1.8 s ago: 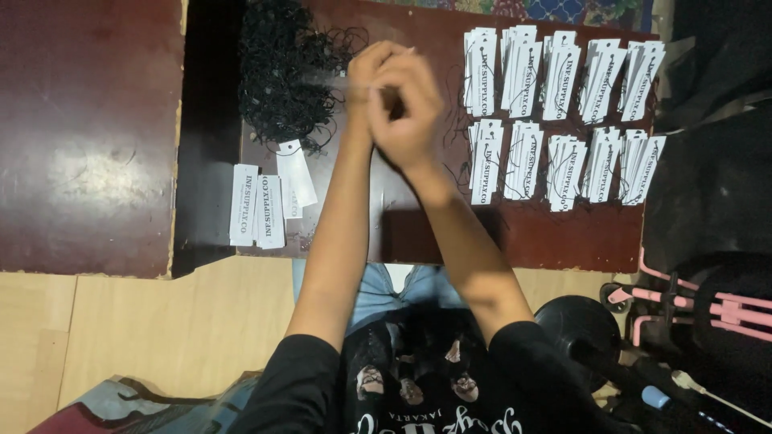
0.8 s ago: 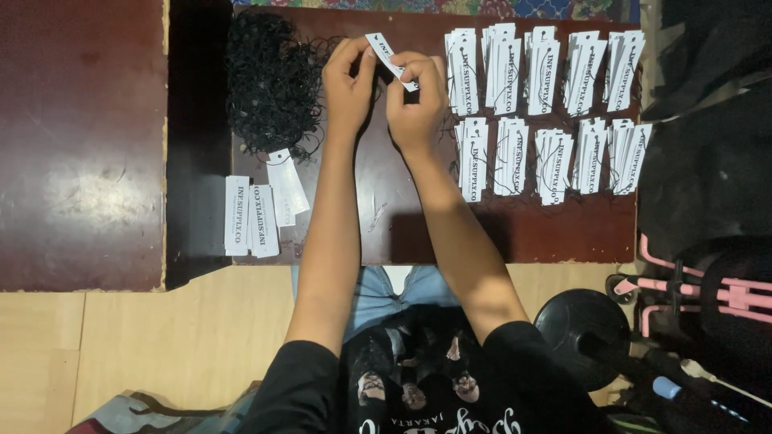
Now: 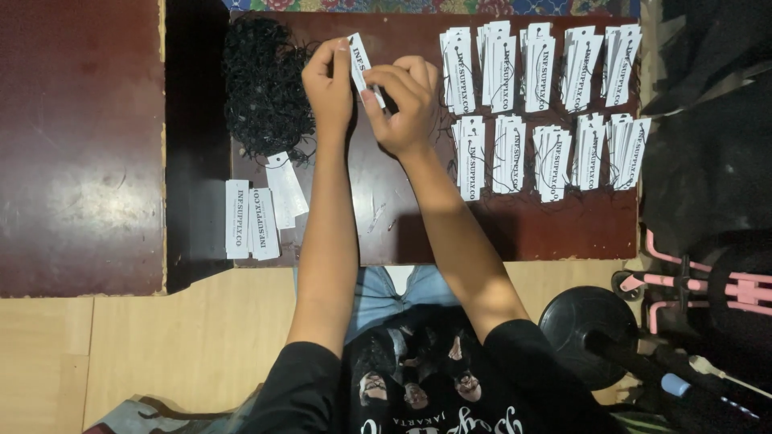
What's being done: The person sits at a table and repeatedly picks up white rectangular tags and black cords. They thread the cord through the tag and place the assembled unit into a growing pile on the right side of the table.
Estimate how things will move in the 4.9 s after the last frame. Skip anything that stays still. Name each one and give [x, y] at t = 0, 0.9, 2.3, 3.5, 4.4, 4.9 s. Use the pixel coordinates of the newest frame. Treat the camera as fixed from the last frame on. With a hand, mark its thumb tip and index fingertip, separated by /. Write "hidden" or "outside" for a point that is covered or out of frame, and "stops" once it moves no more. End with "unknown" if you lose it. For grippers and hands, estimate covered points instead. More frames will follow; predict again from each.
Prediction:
white printed tag: [365, 70] [342, 55] [344, 53] [382, 61] [553, 161] [550, 163]
thin black cord: [355, 54] [343, 69] [336, 50] [383, 56] [553, 158] hidden
left hand: [341, 43]/[356, 57] [318, 39]/[326, 27] [321, 41]/[323, 22] [321, 46]/[324, 23] [330, 37]/[344, 27] [250, 71]/[296, 59]
right hand: [365, 88]/[363, 83] [373, 90]/[375, 91] [355, 79]/[351, 63] [386, 94]/[387, 82] [552, 177]/[562, 170] [364, 110]/[363, 87]

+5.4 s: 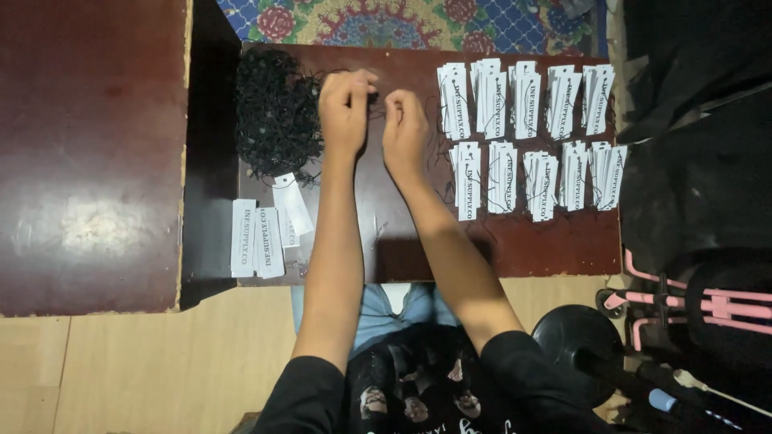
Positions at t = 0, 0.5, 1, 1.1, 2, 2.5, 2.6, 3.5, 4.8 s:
white printed tag: [293, 205] [293, 205] [293, 205] [293, 205] [293, 205] [293, 205] [293, 205] [293, 205] [379, 84]
thin black cord: [378, 105] [379, 113] [383, 119] [380, 115] [383, 99] [389, 96] [388, 96] [370, 91] [371, 94]
left hand: [358, 78]/[377, 83] [331, 73]/[327, 110] [312, 75]/[333, 91] [308, 73]/[318, 67] [370, 101]/[377, 77] [385, 95]/[392, 107] [385, 94]/[393, 100] [366, 83]/[368, 86] [382, 87]/[384, 97]
right hand: [394, 102]/[389, 104] [412, 95]/[410, 90] [437, 95]/[440, 91] [426, 94]/[424, 88] [391, 94]/[380, 88] [392, 99]/[385, 111] [387, 105]/[386, 125] [351, 126]/[348, 126] [397, 112]/[393, 118]

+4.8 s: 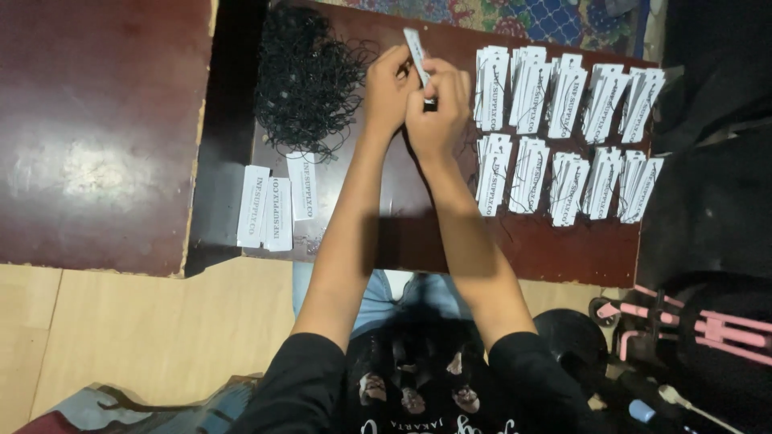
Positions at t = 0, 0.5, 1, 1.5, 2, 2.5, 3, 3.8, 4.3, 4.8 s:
white printed tag: [419, 59] [432, 78] [452, 74] [445, 78] [452, 77] [426, 69] [410, 54] [412, 53] [418, 54] [562, 128]
thin black cord: [405, 69] [416, 70] [428, 70] [427, 67] [433, 74] [406, 70] [391, 63] [392, 61] [397, 56] [450, 103]
left hand: [418, 62]/[419, 73] [420, 71]/[421, 83] [424, 60]/[431, 57] [424, 64]/[434, 57] [428, 71]/[445, 66] [402, 49]/[402, 49] [368, 38]/[371, 36] [378, 38]/[382, 30] [377, 39]/[383, 34] [386, 36]/[408, 41]
right hand: [433, 93]/[428, 99] [425, 81]/[426, 75] [448, 80]/[448, 49] [439, 82]/[434, 53] [447, 70]/[442, 69] [409, 129]/[397, 133] [420, 90]/[419, 85] [409, 80]/[418, 64] [409, 80]/[417, 75] [511, 160]/[534, 157]

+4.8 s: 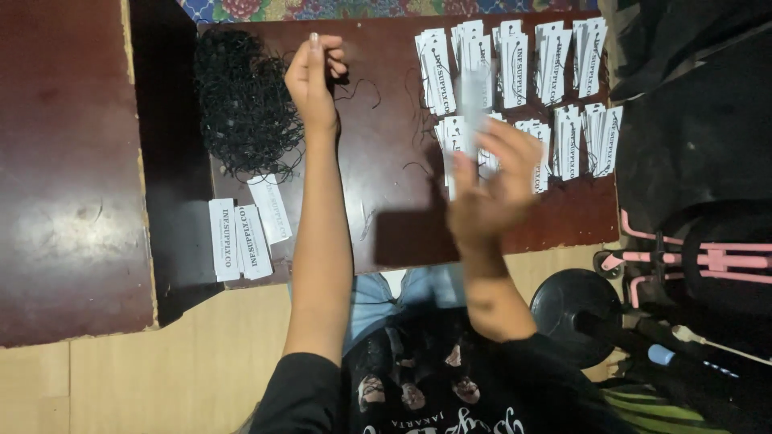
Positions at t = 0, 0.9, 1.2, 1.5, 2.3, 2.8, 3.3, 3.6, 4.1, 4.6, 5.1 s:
white printed tag: [474, 108] [495, 152] stops
white printed tag: [270, 209] [270, 209] [270, 209] [270, 209] [270, 209] [270, 209] [270, 209] [265, 213] [248, 187] [258, 164] [343, 41]
thin black cord: [395, 95] [492, 149] hidden hidden hidden hidden hidden hidden hidden hidden hidden
thin black cord: hidden hidden hidden [322, 87] [354, 66] [336, 79] [368, 100] [368, 101] [369, 101] [367, 100] [357, 79]
left hand: [314, 43]/[339, 43] [308, 45]/[334, 48] [261, 67]/[296, 62] [244, 73]/[293, 72] [348, 53]/[349, 89] [233, 65]/[246, 78] [354, 63]/[359, 76] [353, 62]/[358, 79] [354, 63]/[358, 80] [346, 57]/[354, 71] [347, 59]/[353, 64]
right hand: [458, 142]/[477, 136] [490, 175]/[504, 172] [463, 149]/[466, 144] [342, 98]/[339, 83] [365, 65]/[357, 64] [384, 71]/[379, 79] [268, 172]/[256, 170] [284, 240]/[272, 192] [280, 207]/[277, 201] [266, 162]/[273, 165] [362, 65]/[366, 70]

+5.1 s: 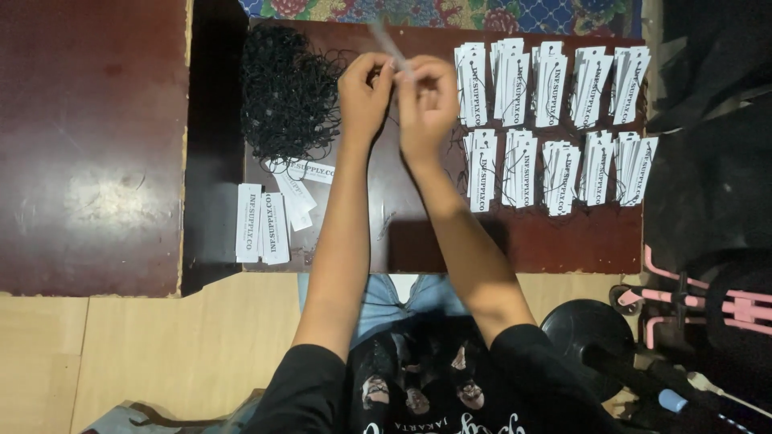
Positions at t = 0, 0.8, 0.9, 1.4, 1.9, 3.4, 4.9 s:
white printed tag: [390, 46] [398, 74] [400, 74] [406, 78] [414, 95] [378, 72] [608, 152]
thin black cord: [396, 84] [383, 76] [385, 75] [389, 75] [409, 72] [370, 66] [604, 153]
left hand: [389, 64]/[394, 69] [386, 62]/[397, 54] [385, 63]/[398, 55] [387, 68]/[402, 57] [406, 76]/[422, 65] [354, 52]/[358, 49] [366, 49]/[385, 61]
right hand: [405, 71]/[409, 76] [393, 86]/[395, 61] [395, 85]/[396, 63] [398, 83]/[398, 57] [419, 72]/[416, 71] [374, 97]/[384, 72] [576, 179]/[587, 176]

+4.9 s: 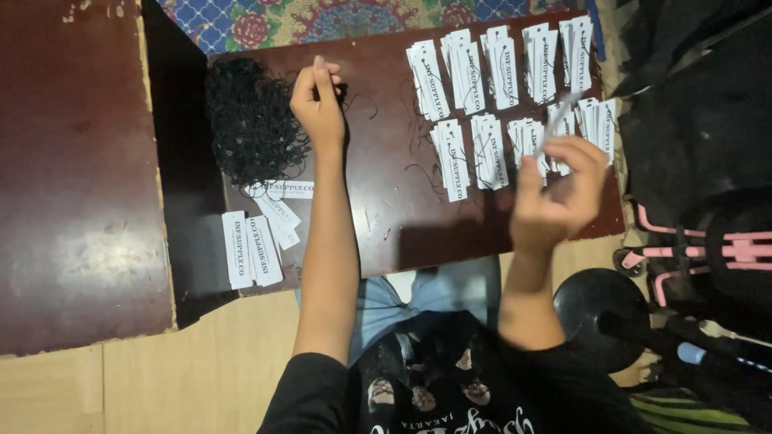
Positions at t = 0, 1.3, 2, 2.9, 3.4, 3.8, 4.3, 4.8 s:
white printed tag: [557, 121] [533, 153] stops
thin black cord: [555, 123] [532, 149] hidden hidden hidden hidden hidden hidden
thin black cord: hidden hidden [346, 102] [348, 83] [327, 85] [335, 82] [342, 79] [359, 62]
left hand: [318, 64]/[339, 73] [315, 61]/[336, 70] [256, 80]/[291, 77] [332, 64]/[351, 90] [271, 72]/[280, 63] [245, 84]/[263, 72] [256, 79]/[249, 62] [295, 69]/[256, 49]
right hand: [533, 152]/[543, 147] [531, 167]/[540, 167] [367, 155]/[358, 138] [361, 79]/[356, 83] [356, 87]/[344, 79] [384, 78]/[368, 65] [398, 70]/[388, 60] [370, 69]/[377, 69]

